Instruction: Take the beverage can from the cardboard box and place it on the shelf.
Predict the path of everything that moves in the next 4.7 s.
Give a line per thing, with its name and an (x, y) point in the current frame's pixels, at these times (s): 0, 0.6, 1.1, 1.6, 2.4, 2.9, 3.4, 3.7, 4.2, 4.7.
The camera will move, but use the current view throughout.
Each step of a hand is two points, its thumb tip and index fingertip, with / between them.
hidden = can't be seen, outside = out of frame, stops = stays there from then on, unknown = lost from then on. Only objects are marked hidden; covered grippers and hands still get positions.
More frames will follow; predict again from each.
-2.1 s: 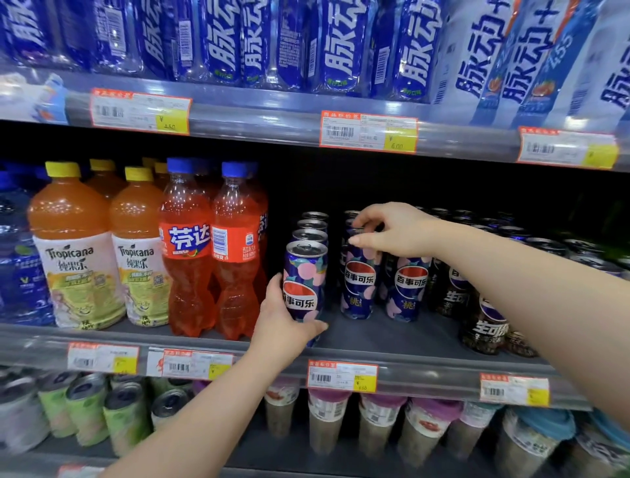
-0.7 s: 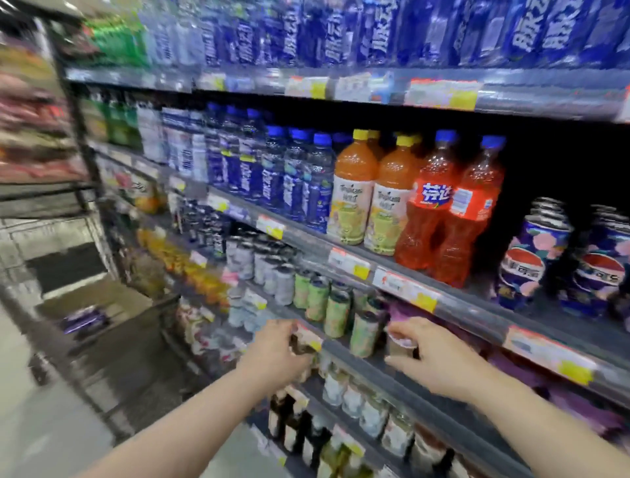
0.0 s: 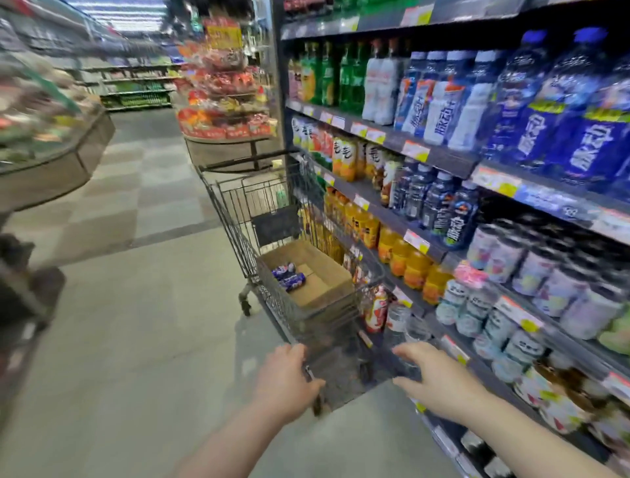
blue peach Pepsi can: (283, 270) (283, 270) (283, 270) (283, 270) (284, 270) (286, 283) (292, 257) (296, 233) (309, 262) (308, 407)
blue peach Pepsi can: (292, 282) (292, 282) (292, 282) (292, 282) (290, 281) (305, 283) (306, 261) (307, 235) (301, 287) outside
left hand: (326, 371)/(310, 349) (281, 251)/(274, 243) (291, 236)/(287, 232) (284, 249)/(288, 245) (284, 271)/(289, 260) (289, 281)/(286, 277) (296, 254)/(299, 251) (301, 230)/(303, 225) (305, 262)/(320, 258) (281, 413)/(336, 421)
right hand: (390, 374)/(388, 343) (322, 257)/(323, 248) (323, 245)/(326, 244) (305, 261)/(307, 261) (285, 275)/(303, 285) (299, 276)/(320, 283) (301, 256)/(319, 260) (302, 233)/(321, 230) (301, 280)/(312, 283) outside

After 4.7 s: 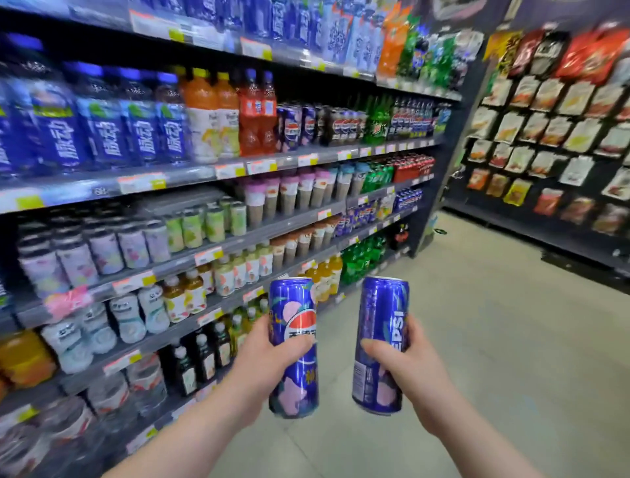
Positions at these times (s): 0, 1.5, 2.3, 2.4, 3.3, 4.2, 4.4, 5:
blue peach Pepsi can: (293, 347) (360, 169) (309, 143) (309, 144) (313, 144) (312, 144) (320, 140) (334, 123)
blue peach Pepsi can: (381, 344) (395, 137) (314, 123) (312, 126) (311, 128) (313, 128) (328, 117) (328, 117)
left hand: (314, 342)/(302, 320) (375, 161)/(360, 160) (321, 135)/(304, 132) (321, 136)/(304, 132) (322, 136)/(311, 132) (323, 136)/(311, 131) (333, 133)/(320, 127) (339, 122)/(330, 112)
right hand: (364, 349)/(372, 322) (382, 143)/(386, 135) (302, 129)/(306, 120) (300, 132)/(304, 121) (307, 144)/(302, 137) (309, 140)/(303, 133) (322, 113)/(320, 110) (336, 111)/(328, 103)

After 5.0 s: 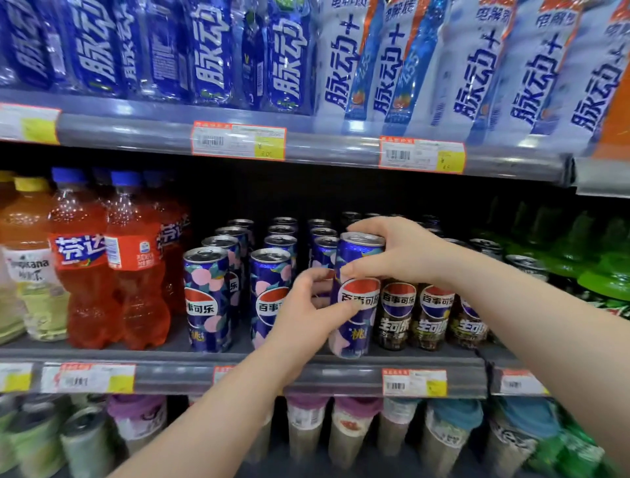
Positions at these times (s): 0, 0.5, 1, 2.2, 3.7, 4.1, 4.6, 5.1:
blue peach Pepsi can: (355, 296) (335, 300) (331, 302) (331, 304) (327, 310) stops
left hand: (357, 300)/(336, 266) (291, 313)/(282, 291) (280, 319)/(266, 292) (290, 303)/(246, 270) (234, 294)/(190, 239) (234, 314)/(202, 264) (231, 332)/(211, 288) (237, 337)/(217, 286)
right hand: (338, 268)/(340, 237) (313, 279)/(334, 243) (319, 290)/(332, 249) (313, 261)/(332, 239) (299, 235)/(315, 225) (257, 285)/(263, 243) (252, 282)/(264, 241) (264, 275)/(273, 235)

